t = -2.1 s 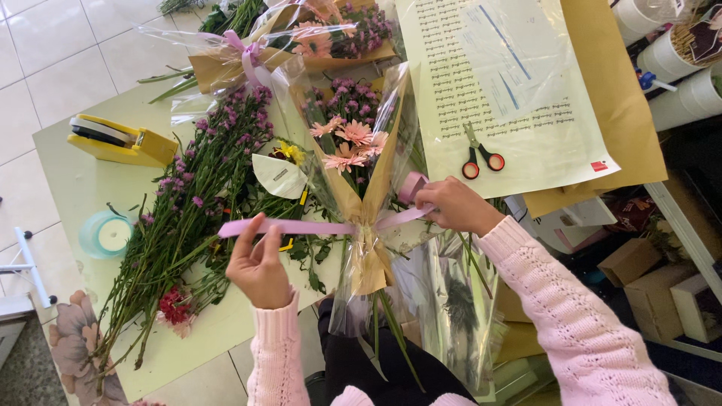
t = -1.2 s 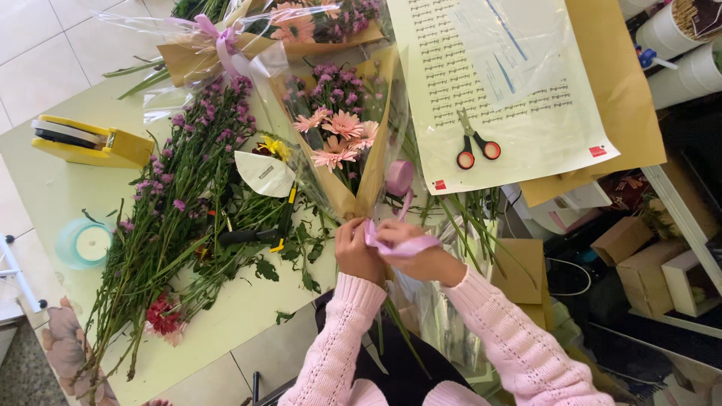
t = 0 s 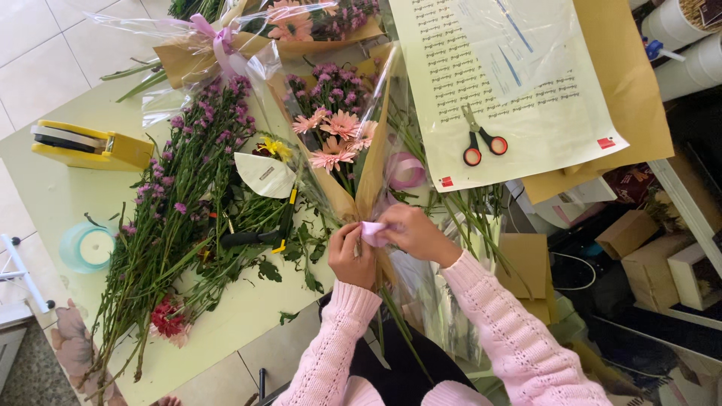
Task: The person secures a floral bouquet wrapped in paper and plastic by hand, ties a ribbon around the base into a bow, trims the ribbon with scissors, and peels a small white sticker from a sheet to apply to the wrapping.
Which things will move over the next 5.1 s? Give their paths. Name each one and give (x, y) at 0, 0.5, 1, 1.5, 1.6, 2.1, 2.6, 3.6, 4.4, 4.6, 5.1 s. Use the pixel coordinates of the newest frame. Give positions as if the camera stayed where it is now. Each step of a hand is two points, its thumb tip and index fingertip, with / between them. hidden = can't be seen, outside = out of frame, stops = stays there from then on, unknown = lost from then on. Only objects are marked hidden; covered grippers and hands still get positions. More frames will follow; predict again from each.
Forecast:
left hand: (361, 232)/(362, 228) (364, 239)/(365, 239) (359, 237)/(361, 238) (351, 236)/(353, 237) (351, 237)/(354, 236) (352, 238)/(355, 235) (349, 236)/(356, 233) (358, 234)/(362, 233) (353, 234)/(355, 231) (345, 235)/(347, 234) (362, 237)/(363, 232)
right hand: (378, 234)/(380, 230) (386, 225)/(388, 234) (354, 226)/(363, 234) (376, 233)/(379, 240) (374, 241)/(374, 240) (369, 227)/(365, 221) (372, 234)/(367, 228) (356, 222)/(359, 222) (409, 186)/(415, 176) (436, 182)/(438, 178) (398, 227)/(405, 208)

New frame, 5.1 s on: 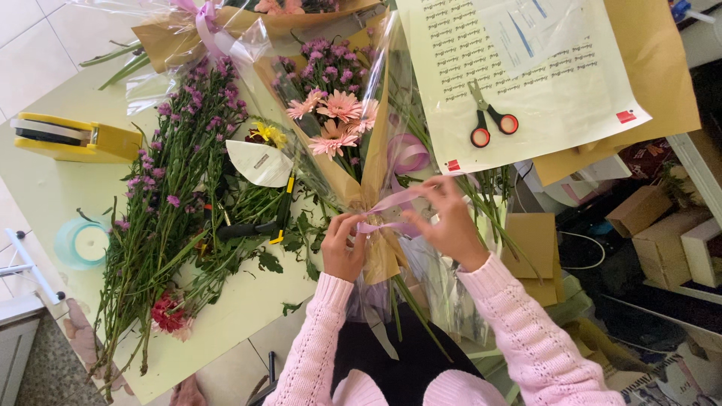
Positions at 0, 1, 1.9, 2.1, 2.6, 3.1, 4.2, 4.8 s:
pink satin ribbon: (379, 219) (368, 227) (386, 241) (384, 235) (376, 223) (381, 218) (384, 211) (385, 209)
left hand: (363, 226)/(364, 221) (348, 248)/(347, 251) (372, 219)/(371, 221) (365, 221)/(365, 224) (373, 238)/(371, 235) (382, 235)/(379, 236) (384, 219)/(380, 211) (368, 217)/(382, 219)
right hand: (402, 215)/(408, 194) (378, 216)/(390, 211) (384, 205)/(387, 205) (399, 198)/(399, 200) (387, 215)/(398, 209) (385, 221)/(395, 210) (371, 213)/(374, 206) (398, 200)/(402, 207)

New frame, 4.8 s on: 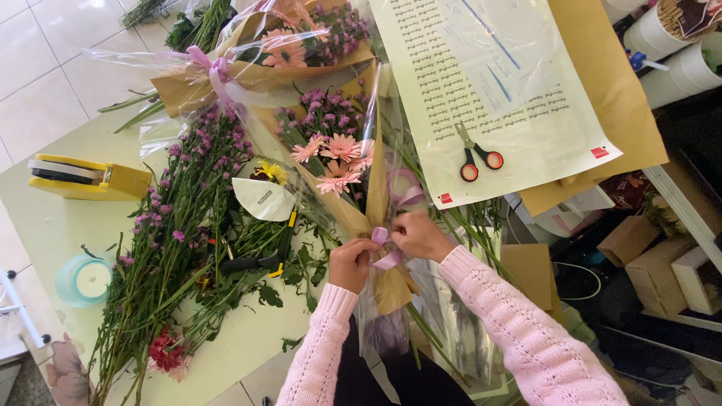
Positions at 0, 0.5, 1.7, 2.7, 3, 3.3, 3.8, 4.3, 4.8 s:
pink satin ribbon: (381, 241) (380, 242) (372, 230) (379, 233) (378, 236) (380, 233) (371, 239) (375, 228) (371, 227)
left hand: (366, 249)/(379, 250) (377, 253)/(376, 244) (378, 248)/(371, 240) (372, 242)/(377, 241) (373, 243)/(375, 242) (372, 241)/(378, 239) (377, 239)/(377, 239) stops
right hand: (394, 233)/(397, 238) (389, 236)/(392, 233) (367, 225)/(368, 226) (386, 232)/(386, 224) (403, 248)/(400, 237) (385, 245)/(391, 236) (371, 238)/(379, 238) (383, 226)/(383, 216) (370, 232)/(372, 238)

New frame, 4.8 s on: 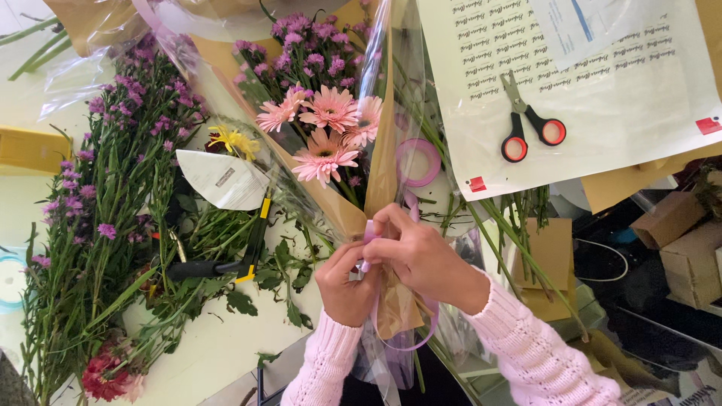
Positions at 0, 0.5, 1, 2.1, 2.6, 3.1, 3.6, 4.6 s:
pink satin ribbon: (371, 240) (373, 253) (371, 250) (369, 266) (360, 259) (361, 266) (373, 255) (377, 254)
left hand: (378, 251)/(378, 252) (378, 252)/(377, 259) (372, 247)/(367, 260) (367, 262)/(369, 257) (364, 260)/(362, 255) (372, 266)/(365, 266) (360, 272)/(359, 272) (377, 274)/(366, 287)
right hand: (369, 251)/(373, 260) (371, 238)/(375, 236) (382, 237)/(385, 239) (376, 249)/(373, 252) (374, 250)/(373, 254) (374, 252)/(365, 250) (397, 226)/(400, 229) (380, 241)/(389, 225)

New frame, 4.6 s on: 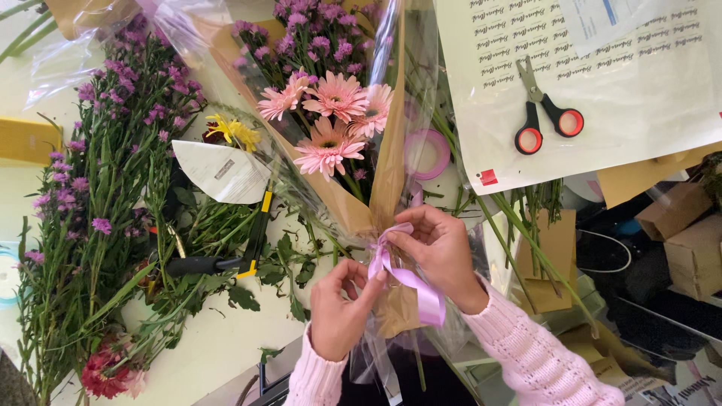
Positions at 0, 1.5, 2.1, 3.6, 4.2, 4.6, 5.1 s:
pink satin ribbon: (382, 250) (384, 249) (384, 246) (385, 263) (385, 277) (389, 285) (385, 267)
red and black scissors: (540, 106) (540, 106) (540, 106) (540, 106) (544, 135) (456, 316) (470, 313)
left hand: (383, 272)/(371, 285) (368, 246)/(368, 256) (374, 252)/(361, 260) (419, 308)/(422, 315) (411, 344)/(399, 325) (456, 389)/(459, 359) (421, 309)/(419, 305)
right hand: (387, 237)/(395, 221) (410, 232)/(428, 236) (410, 247)/(429, 236) (530, 189)/(531, 175) (548, 189)/(556, 130) (429, 361)/(444, 308) (445, 348)/(449, 310)

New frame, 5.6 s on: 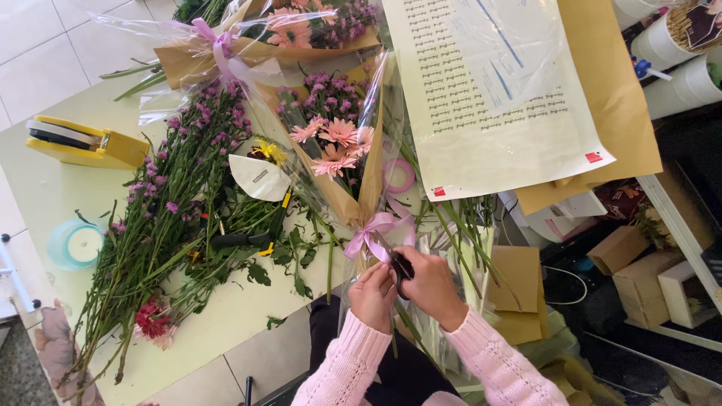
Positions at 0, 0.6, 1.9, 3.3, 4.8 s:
red and black scissors: (399, 266) (426, 254) (416, 294) (418, 280) (415, 231)
left hand: (387, 265)/(387, 260) (393, 259)/(394, 258) (395, 248)/(395, 254) (390, 257)/(391, 262) (397, 243)/(391, 244)
right hand: (392, 271)/(394, 254) (407, 264)/(411, 242) (408, 312)/(416, 295) (414, 295)/(416, 284) (400, 244)/(404, 232)

